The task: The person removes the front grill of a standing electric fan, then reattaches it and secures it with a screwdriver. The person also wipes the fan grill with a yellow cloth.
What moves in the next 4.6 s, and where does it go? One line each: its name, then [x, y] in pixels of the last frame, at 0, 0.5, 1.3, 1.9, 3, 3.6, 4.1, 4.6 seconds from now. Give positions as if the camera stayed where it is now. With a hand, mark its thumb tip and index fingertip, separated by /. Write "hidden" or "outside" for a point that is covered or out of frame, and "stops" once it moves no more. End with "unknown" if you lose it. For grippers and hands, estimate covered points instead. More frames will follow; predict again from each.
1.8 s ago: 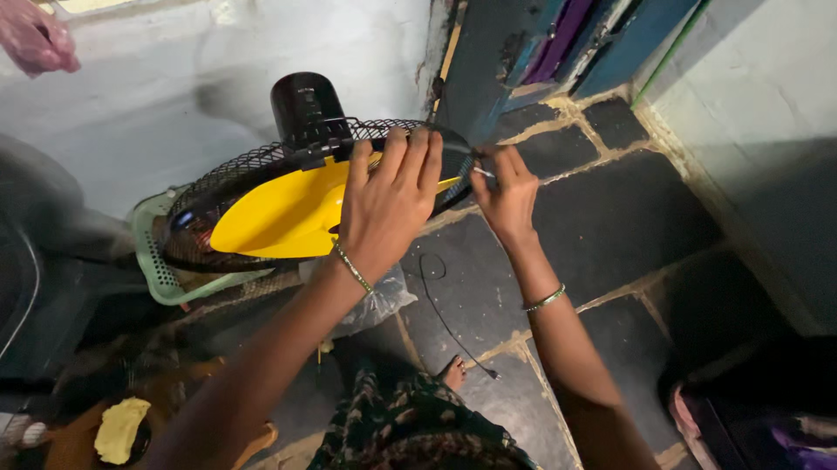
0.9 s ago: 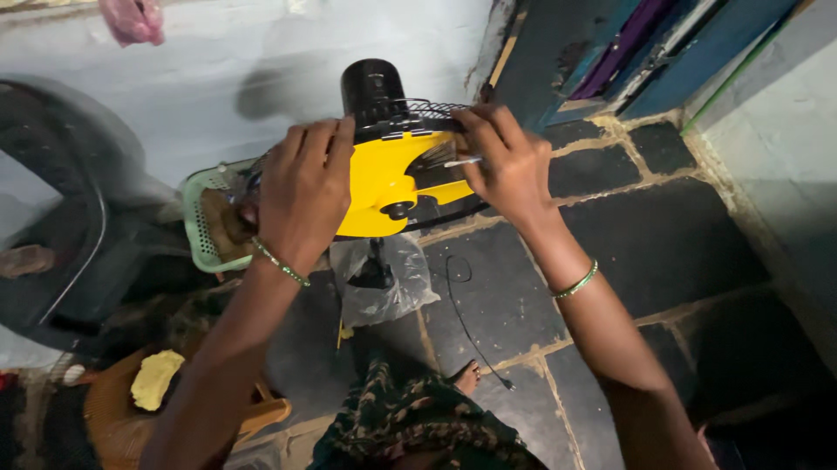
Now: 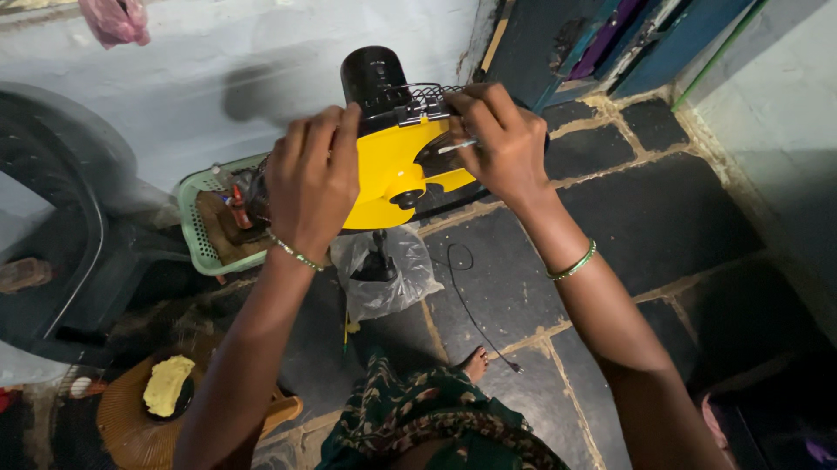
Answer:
small screwdriver: [458, 146] [408, 176] [387, 177] [384, 177] [385, 183] [427, 229] [443, 245] [429, 230]
black standing fan with yellow blades: [399, 176] [399, 177] [387, 190] [396, 187] [399, 189] [415, 182] [405, 184] [408, 187]
left hand: [344, 139]/[348, 112] [317, 156]/[316, 133] [270, 207]/[260, 188] [277, 219]/[264, 221] [290, 235]/[276, 235] [324, 235]/[318, 237] [351, 233]/[344, 227] [351, 228]/[346, 225]
right hand: [458, 114]/[454, 98] [433, 158]/[398, 102] [415, 159]/[374, 121] [415, 165]/[376, 122] [414, 165]/[376, 128] [475, 168]/[478, 153] [422, 233]/[417, 230] [406, 225]/[412, 224]

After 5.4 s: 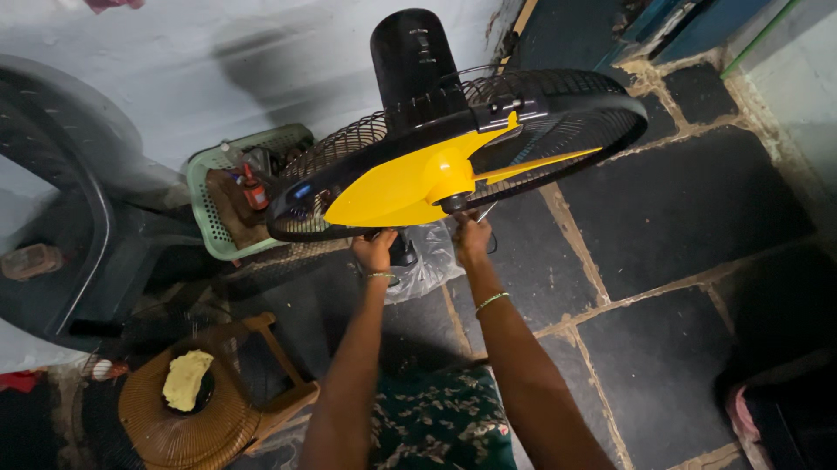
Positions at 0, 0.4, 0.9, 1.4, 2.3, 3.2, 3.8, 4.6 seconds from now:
small screwdriver: [484, 214] [483, 208] [510, 207] [550, 203] [578, 188] [591, 172] [657, 154] [637, 121]
black standing fan with yellow blades: [445, 174] [443, 174] [436, 177] [428, 178] [402, 186] [398, 187] [416, 179] [449, 141]
left hand: [390, 223]/[378, 214] [387, 222]/[378, 219] [391, 223]/[374, 215] [420, 216]/[431, 210] [479, 194]/[483, 188] [508, 184]/[506, 176] [533, 224]/[523, 211] [390, 143]/[383, 106]
right hand: [455, 211]/[461, 211] [456, 208]/[459, 207] [480, 202]/[487, 206] [523, 192]/[528, 192] [549, 176]/[553, 174] [569, 161]/[580, 158] [632, 130]/[651, 108] [628, 93]/[635, 57]

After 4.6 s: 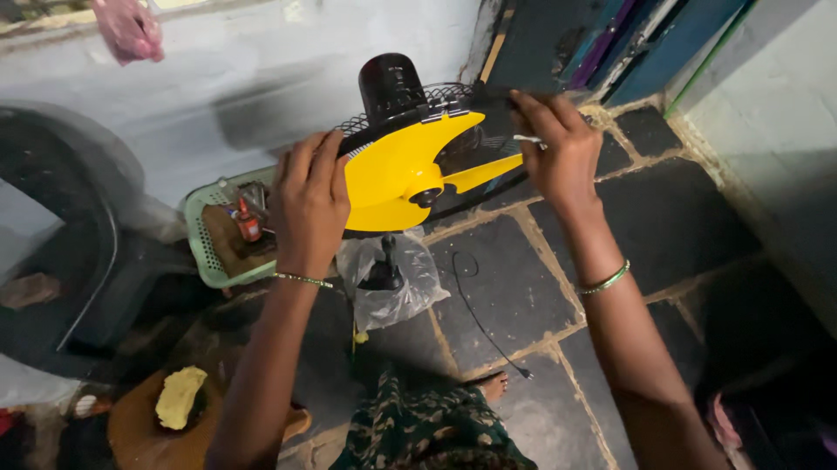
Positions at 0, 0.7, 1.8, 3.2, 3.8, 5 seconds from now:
black wire front fan grill: [186, 405] [186, 405] [155, 457] outside outside outside
yellow cloth: [179, 397] [179, 397] [179, 397] [145, 359] [179, 431] [152, 441]
small screwdriver: [528, 138] [523, 140] [235, 379] hidden hidden hidden
black standing fan with yellow blades: [417, 176] [410, 171] [427, 192] stops
left hand: [343, 157]/[336, 129] [337, 162]/[342, 134] [241, 436]/[206, 427] outside outside outside
right hand: [521, 119]/[517, 93] [524, 141]/[519, 105] [241, 384]/[219, 384] [161, 379]/[167, 347] [204, 429]/[199, 397] outside

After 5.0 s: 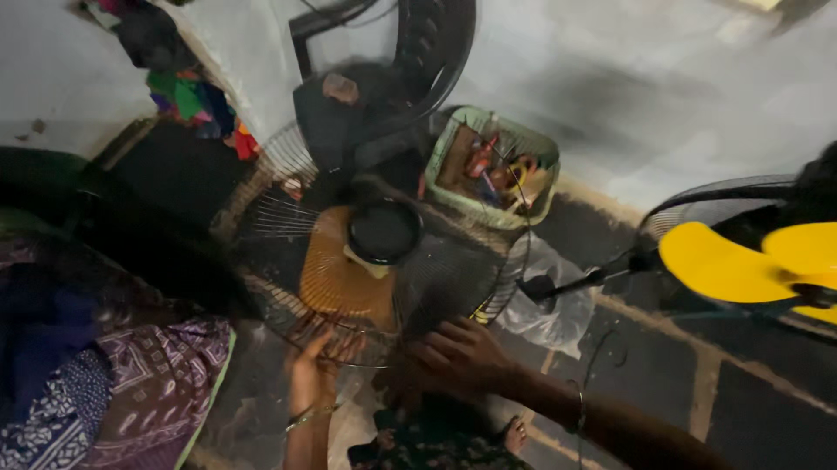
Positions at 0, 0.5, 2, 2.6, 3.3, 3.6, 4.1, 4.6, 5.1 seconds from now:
black wire front fan grill: [383, 231] [488, 242] outside outside outside [808, 406] [749, 390] [725, 357] [728, 348]
left hand: [326, 330]/[326, 318] [358, 250]/[383, 248] [587, 260]/[615, 245] [745, 288]/[724, 309] [624, 249]/[656, 233] [646, 280]/[652, 262] [615, 273]/[667, 259] [616, 258]/[660, 249] [621, 254]/[665, 248]
right hand: [421, 372]/[417, 346] [701, 228]/[679, 247] outside outside outside outside outside outside outside

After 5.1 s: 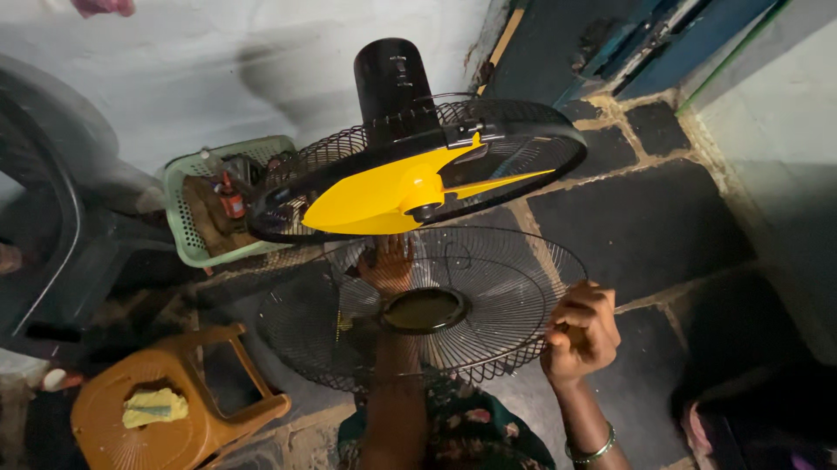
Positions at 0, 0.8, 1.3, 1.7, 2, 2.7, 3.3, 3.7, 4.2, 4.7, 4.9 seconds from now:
black wire front fan grill: [424, 311] [425, 307] [433, 292] [428, 268] [422, 251] [420, 214] [415, 212] stops
left hand: [357, 254]/[380, 227] [358, 256]/[375, 234] [360, 257]/[377, 238] [363, 249]/[376, 227] [363, 246]/[378, 227] [361, 236]/[373, 216] [352, 235]/[370, 212] [358, 235]/[372, 211] [359, 234]/[377, 217] [358, 240]/[375, 214] [357, 241]/[375, 216]
right hand: [543, 341]/[558, 316] [545, 322]/[561, 293] [580, 264]/[580, 253] [567, 207]/[571, 211] [557, 180]/[564, 183] [548, 118]/[566, 103] [517, 136]/[530, 114] [517, 133]/[533, 119] [506, 152]/[522, 123] [505, 147]/[495, 115] [478, 158]/[497, 115]

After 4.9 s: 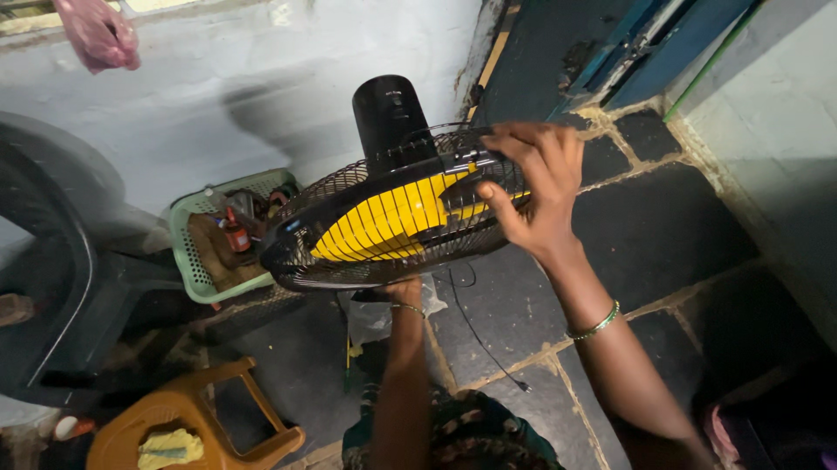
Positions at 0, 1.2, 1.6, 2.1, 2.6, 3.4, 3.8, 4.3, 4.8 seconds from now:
black wire front fan grill: [420, 232] [419, 241] [420, 240] [424, 243] [425, 241] [439, 238] [450, 232] [448, 229] [446, 226]
black standing fan with yellow blades: [418, 204] [410, 206] [412, 204] [418, 210] [421, 206] [431, 206] [437, 205] [433, 201] [431, 198]
right hand: [478, 182]/[492, 142] [577, 209]/[579, 155] [578, 212]/[579, 159] [520, 230]/[575, 139] [469, 238]/[554, 159] [468, 273]/[573, 218] [494, 280]/[516, 270] [474, 242]/[446, 227] [485, 243]/[450, 228]

